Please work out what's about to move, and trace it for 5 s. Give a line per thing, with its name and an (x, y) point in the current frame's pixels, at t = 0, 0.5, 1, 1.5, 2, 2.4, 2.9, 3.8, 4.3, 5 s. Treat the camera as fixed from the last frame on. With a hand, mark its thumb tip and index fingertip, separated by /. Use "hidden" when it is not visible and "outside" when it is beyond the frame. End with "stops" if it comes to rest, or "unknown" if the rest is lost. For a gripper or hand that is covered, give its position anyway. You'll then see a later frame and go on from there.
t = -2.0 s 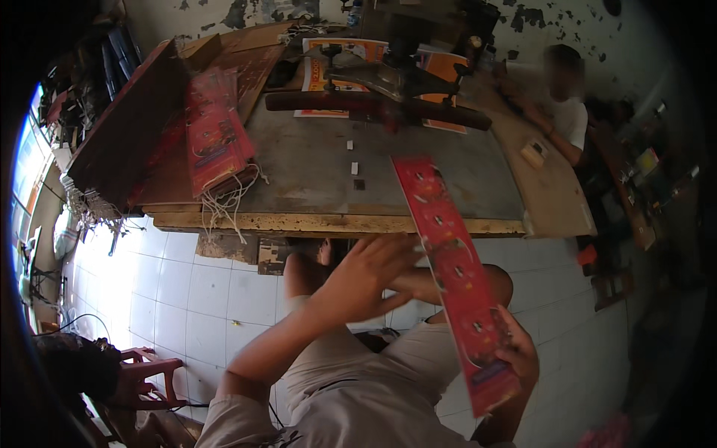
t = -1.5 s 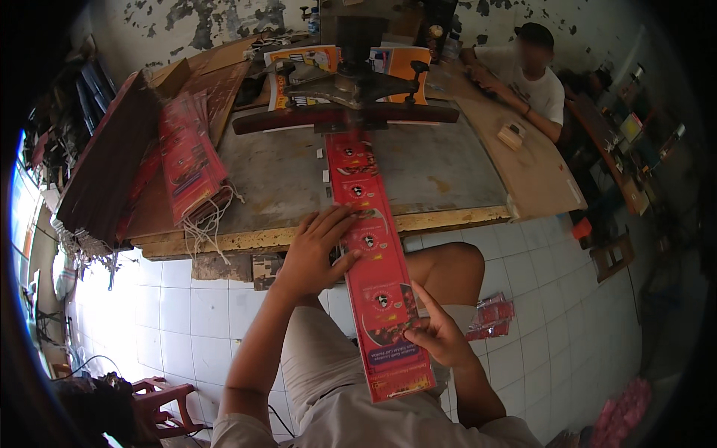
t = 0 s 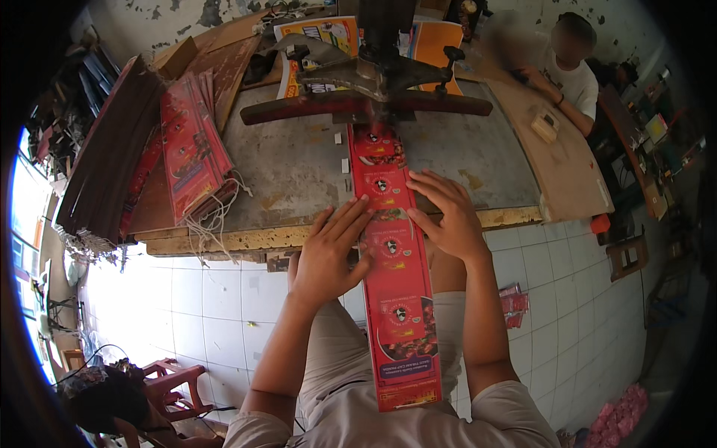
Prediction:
small wooden block: (546, 127) (546, 127) (546, 127) (546, 127) (546, 127) (544, 122) (522, 139) (369, 157) stops
right hand: (409, 213)/(411, 184) (409, 213)/(410, 184) (408, 214)/(410, 184) (409, 213)/(411, 184) (415, 212)/(414, 185) (532, 136)/(541, 120) (531, 158)/(528, 140) (383, 177)/(373, 154) (387, 174)/(384, 155) (386, 173)/(387, 152)

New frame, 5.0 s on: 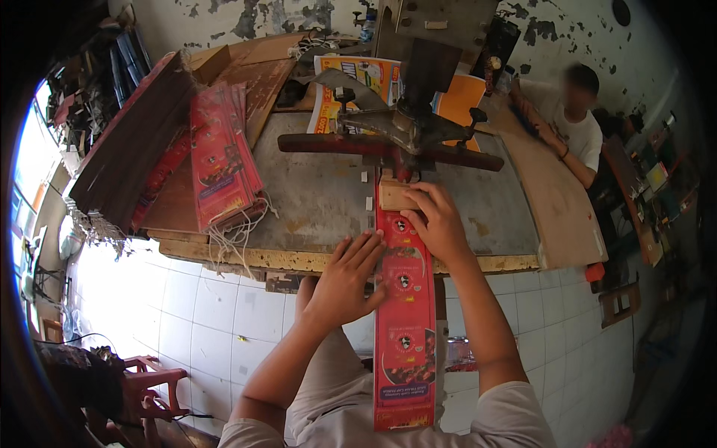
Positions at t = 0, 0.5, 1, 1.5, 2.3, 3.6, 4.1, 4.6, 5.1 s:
long red printed packaging strip: (403, 286) (394, 287) (394, 287) (394, 287) (406, 280) (402, 261) stops
small wooden block: (398, 195) (433, 232) (556, 182) (550, 183) (550, 183) (550, 183) (550, 183) (550, 183) (547, 177)
left hand: (379, 283)/(382, 242) (357, 291)/(354, 258) (352, 290)/(344, 266) (351, 294)/(341, 268) (382, 315)/(385, 291) (380, 271)/(382, 235) stops
right hand: (404, 214)/(408, 194) (431, 267)/(432, 248) (545, 203)/(554, 193) (538, 216)/(543, 208) (426, 341)/(438, 307) (422, 260)/(427, 236) (424, 259)/(427, 235) (426, 260)/(429, 235) (546, 191)/(550, 176)

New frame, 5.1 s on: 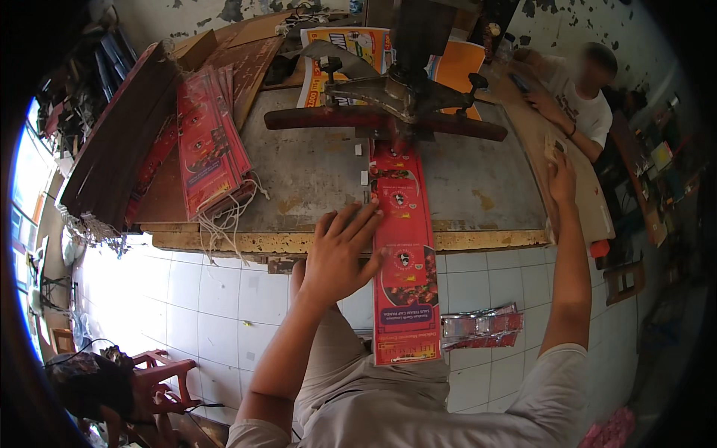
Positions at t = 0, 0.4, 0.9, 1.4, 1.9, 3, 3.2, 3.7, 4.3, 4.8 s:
long red printed packaging strip: (403, 237) (403, 236) (403, 244) (407, 236) (406, 239) (402, 237) (402, 237) (402, 237) (405, 234) (402, 203)
small wooden block: (555, 149) (544, 168) (408, 209) (396, 167) (395, 166) (556, 153) stops
left hand: (381, 250)/(378, 212) (381, 249)/(377, 211) (380, 247)/(375, 210) (382, 249)/(378, 211) (383, 254)/(379, 214) (355, 268)/(349, 240) (353, 269)/(348, 242) (359, 271)/(352, 242) (382, 284)/(379, 251) (384, 248)/(380, 206)
right hand: (553, 164)/(557, 148) (546, 177)/(547, 160) (420, 241)/(409, 211) (399, 189)/(392, 165) (404, 189)/(404, 169) (553, 170)/(558, 155) (551, 174)/(558, 160) (498, 214)/(505, 192) (421, 271)/(428, 224) (412, 212)/(422, 171)

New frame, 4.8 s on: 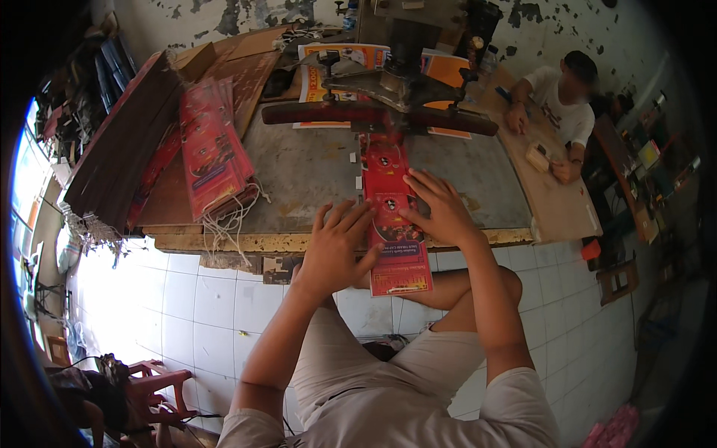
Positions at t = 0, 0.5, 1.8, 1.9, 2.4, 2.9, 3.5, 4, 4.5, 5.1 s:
small wooden block: (538, 157) (538, 157) (538, 157) (538, 157) (532, 155) (497, 183) (397, 198) stops
right hand: (401, 216)/(409, 178) (397, 213)/(412, 177) (399, 213)/(415, 176) (400, 212)/(413, 174) (531, 165)/(533, 149) (505, 204)/(504, 182) (406, 234)/(394, 209) (391, 211)/(388, 168) (388, 211)/(382, 170) (388, 212)/(381, 174)

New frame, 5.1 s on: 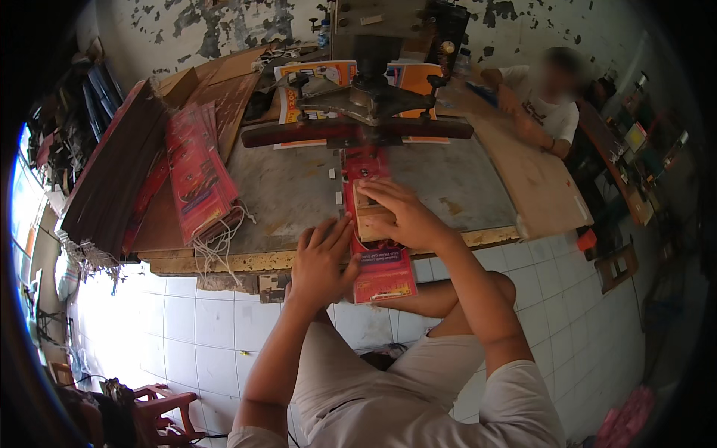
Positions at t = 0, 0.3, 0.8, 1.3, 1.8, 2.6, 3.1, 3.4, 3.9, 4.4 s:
small wooden block: (374, 211) (377, 209) (375, 203) (363, 181) (356, 174) (360, 180) stops
right hand: (371, 222)/(361, 186) (370, 222)/(361, 186) (380, 241)/(375, 219) (365, 206)/(361, 184) (371, 209)/(368, 187) (355, 177)/(358, 154) (354, 180)/(358, 163) (355, 192)/(357, 166) stops

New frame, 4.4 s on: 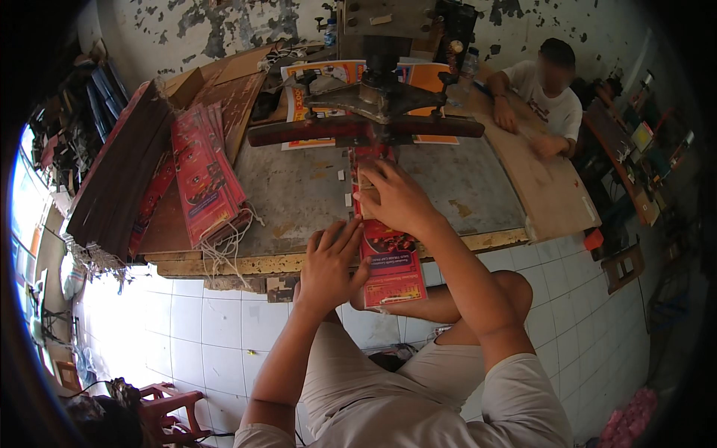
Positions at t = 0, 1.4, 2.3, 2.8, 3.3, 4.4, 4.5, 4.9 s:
small wooden block: (373, 185) (372, 190) (375, 187) (379, 188) (455, 204) (526, 160) stops
left hand: (364, 260)/(359, 225) (364, 265)/(359, 229) (365, 264)/(362, 226) (356, 265)/(353, 230) (339, 289)/(327, 262) (350, 290)/(342, 267) (349, 292)/(341, 267) (325, 223)/(323, 209)
right hand: (359, 197)/(364, 168) (378, 209)/(373, 189) (381, 208)/(380, 195) (376, 208)/(381, 192) (465, 235)/(471, 217) (519, 189)/(526, 171) (496, 203)/(501, 183) (393, 314)/(394, 270)

